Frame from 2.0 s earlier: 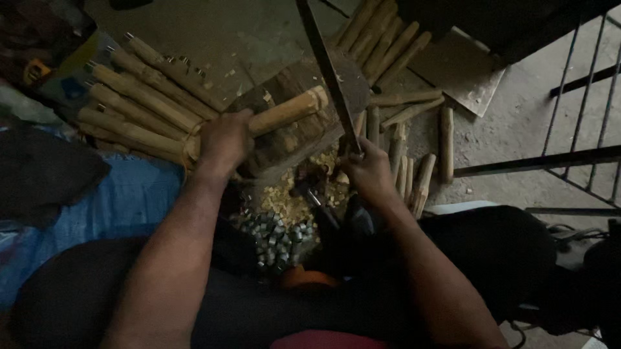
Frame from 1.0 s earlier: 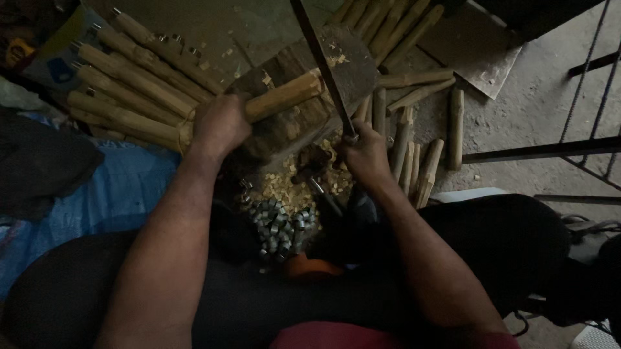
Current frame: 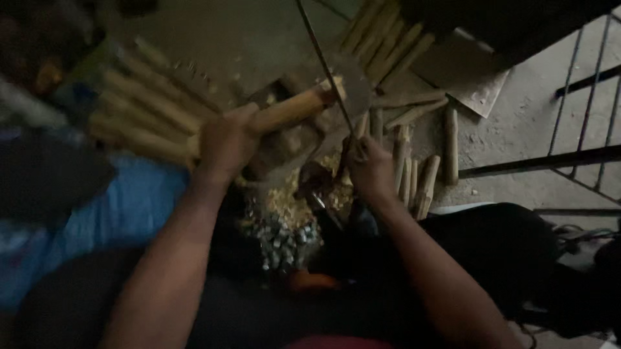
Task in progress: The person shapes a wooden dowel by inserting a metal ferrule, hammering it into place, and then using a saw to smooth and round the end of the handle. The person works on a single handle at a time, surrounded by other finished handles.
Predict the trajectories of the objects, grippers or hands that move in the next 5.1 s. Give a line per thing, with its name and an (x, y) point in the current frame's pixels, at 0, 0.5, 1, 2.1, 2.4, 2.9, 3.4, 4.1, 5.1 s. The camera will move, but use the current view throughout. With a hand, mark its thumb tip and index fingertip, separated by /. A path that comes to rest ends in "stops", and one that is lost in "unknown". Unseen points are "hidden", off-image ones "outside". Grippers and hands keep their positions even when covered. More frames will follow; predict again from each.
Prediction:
wooden dowel handle: (264, 120) (258, 145) (263, 139) (260, 129) (274, 127) (258, 161) (256, 152) (257, 166) (258, 138)
long machete with orange grip: (334, 85) (315, 105) (327, 110) (322, 100) (367, 102) (313, 112) (318, 119) (314, 128) (332, 102)
left hand: (248, 113)/(249, 106) (243, 139)/(249, 126) (247, 127)/(256, 110) (245, 140)/(251, 130) (254, 137)/(261, 114) (246, 166)/(248, 147) (254, 143)/(262, 129) (249, 138)/(248, 135) (245, 145)/(250, 134)
right hand: (358, 152)/(365, 118) (341, 165)/(340, 149) (350, 146)/(351, 122) (346, 173)/(349, 162) (363, 152)/(368, 145) (341, 177)/(345, 159) (348, 166)/(345, 148) (340, 165)/(340, 152) (348, 166)/(349, 152)

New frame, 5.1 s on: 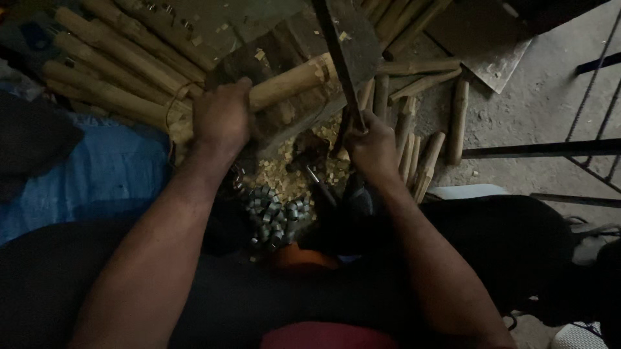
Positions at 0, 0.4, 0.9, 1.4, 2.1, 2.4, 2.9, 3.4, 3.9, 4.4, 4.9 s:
wooden dowel handle: (255, 97) (254, 93) (258, 93) (261, 73) (267, 76) (249, 99) (248, 89) (259, 73) (303, 69) (312, 105) (335, 118)
long machete with orange grip: (339, 60) (334, 60) (329, 50) (370, 61) (374, 73) (327, 81) (328, 63) (365, 49) (553, 11) (465, 15) (374, 12)
left hand: (241, 103)/(247, 91) (243, 106)/(247, 90) (254, 65)/(257, 43) (252, 85)/(215, 61) (234, 82)/(240, 63) (237, 98)/(246, 83) (232, 93)/(237, 79) (261, 90)/(248, 54) (330, 71)/(303, 54) (345, 108)/(327, 61) (366, 130)/(350, 89)
right hand: (351, 134)/(352, 118) (350, 133)/(356, 116) (352, 106)/(356, 89) (353, 121)/(357, 112) (357, 134)/(362, 122) (340, 150)/(341, 137) (345, 144)/(348, 129) (367, 136)/(382, 117) (481, 104)/(457, 113) (428, 130)/(406, 137) (392, 158)/(382, 149)

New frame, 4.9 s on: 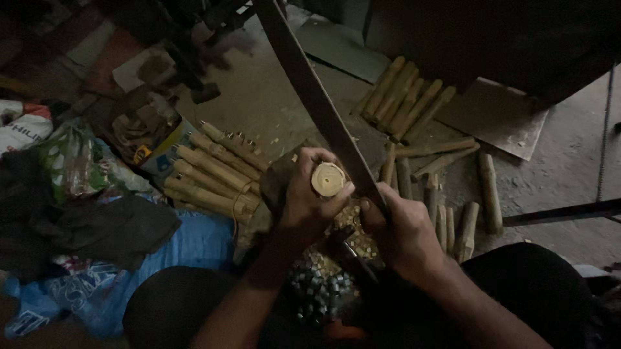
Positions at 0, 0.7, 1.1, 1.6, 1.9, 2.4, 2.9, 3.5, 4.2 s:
wooden dowel handle: (324, 184) (324, 187) (325, 186) (325, 192) (321, 202) (322, 187) (315, 196) (314, 162) (317, 188)
long machete with orange grip: (330, 121) (335, 132) (332, 131) (324, 138) (313, 149) (316, 140) (311, 159) (341, 130) (313, 144)
left hand: (348, 189)/(331, 164) (349, 187)/(336, 163) (347, 188)/(338, 165) (347, 195)/(337, 167) (338, 190)/(333, 167) (339, 157)/(334, 138) (339, 152)/(332, 135) (336, 173)/(324, 158) (334, 161)/(324, 153)
right hand: (364, 205)/(360, 200) (359, 211)/(355, 207) (359, 212)/(355, 207) (358, 211)/(353, 192) (347, 228)/(345, 205) (352, 198)/(357, 189) (336, 218)/(343, 194) (341, 199)/(340, 205) (351, 208)/(345, 191)

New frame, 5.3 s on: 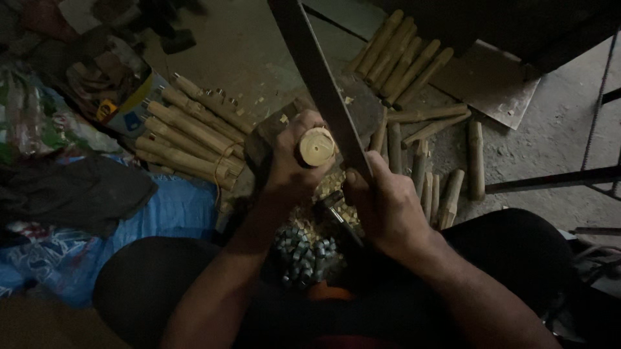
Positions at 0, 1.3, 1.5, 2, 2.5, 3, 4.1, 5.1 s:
wooden dowel handle: (315, 152) (315, 141) (317, 155) (315, 148) (312, 143) (312, 149) (308, 148) (304, 136)
long machete with orange grip: (330, 102) (324, 97) (315, 95) (319, 101) (340, 101) (321, 100) (314, 104) (338, 94)
left hand: (331, 153)/(325, 136) (319, 158)/(333, 142) (339, 146)/(330, 134) (337, 156)/(337, 141) (332, 140)/(325, 126) (336, 146)/(326, 129) (333, 134)/(321, 124) (326, 135)/(303, 114)
right hand: (349, 178)/(346, 168) (342, 176)/(344, 158) (351, 179)/(349, 161) (354, 189)/(346, 165) (344, 171)/(338, 179) (345, 187)/(343, 161) (344, 183)/(339, 155) (352, 170)/(342, 180)

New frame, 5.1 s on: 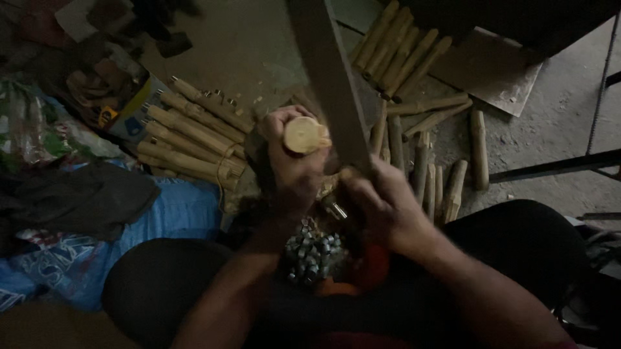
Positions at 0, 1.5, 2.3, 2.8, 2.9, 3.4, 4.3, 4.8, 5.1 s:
wooden dowel handle: (302, 140) (281, 146) (272, 162) (273, 163) (271, 163) (274, 156) (299, 104) (321, 162) (325, 166)
long machete with orange grip: (335, 97) (353, 95) (378, 94) (330, 108) (324, 104) (330, 98) (424, 70) (371, 105) (332, 101)
left hand: (325, 138)/(300, 118) (286, 144)/(294, 128) (303, 163)/(293, 149) (299, 162)/(291, 153) (300, 163)/(290, 150) (301, 158)/(289, 148) (310, 131)/(288, 104) (345, 163)/(331, 140) (346, 169)/(337, 149)
right hand: (352, 174)/(342, 184) (376, 148)/(380, 137) (369, 150)/(373, 133) (358, 147)/(360, 139) (355, 147)/(356, 137) (361, 149)/(363, 136) (401, 139)/(397, 130) (388, 201)/(384, 194) (371, 203)/(368, 192)

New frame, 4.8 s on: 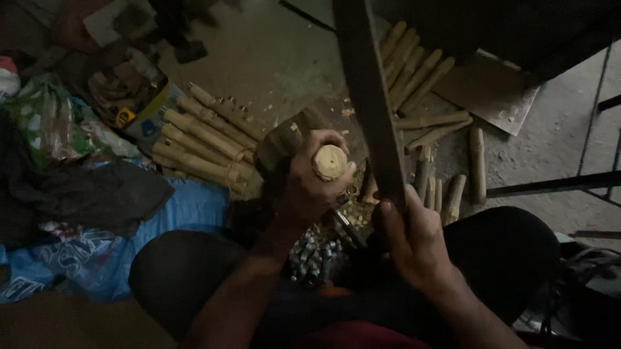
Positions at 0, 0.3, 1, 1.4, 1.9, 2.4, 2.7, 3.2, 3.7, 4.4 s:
long machete with orange grip: (374, 116) (338, 112) (315, 119) (317, 114) (363, 111) (323, 113) (318, 110) (277, 119) (302, 113) (299, 112)
left hand: (348, 169)/(336, 147) (349, 175)/(341, 156) (353, 177)/(339, 156) (350, 168)/(337, 150) (335, 167)/(328, 147) (344, 168)/(333, 154) (353, 172)/(340, 160) (324, 165)/(327, 159) (342, 174)/(334, 152) (335, 162)/(324, 156)
right hand: (386, 206)/(383, 199) (371, 206)/(368, 197) (356, 197)/(357, 189) (355, 192)/(356, 180) (370, 187)/(364, 169) (352, 202)/(353, 187) (351, 200)/(350, 185) (343, 212)/(341, 185) (342, 199)/(343, 180) (336, 218)/(333, 179)

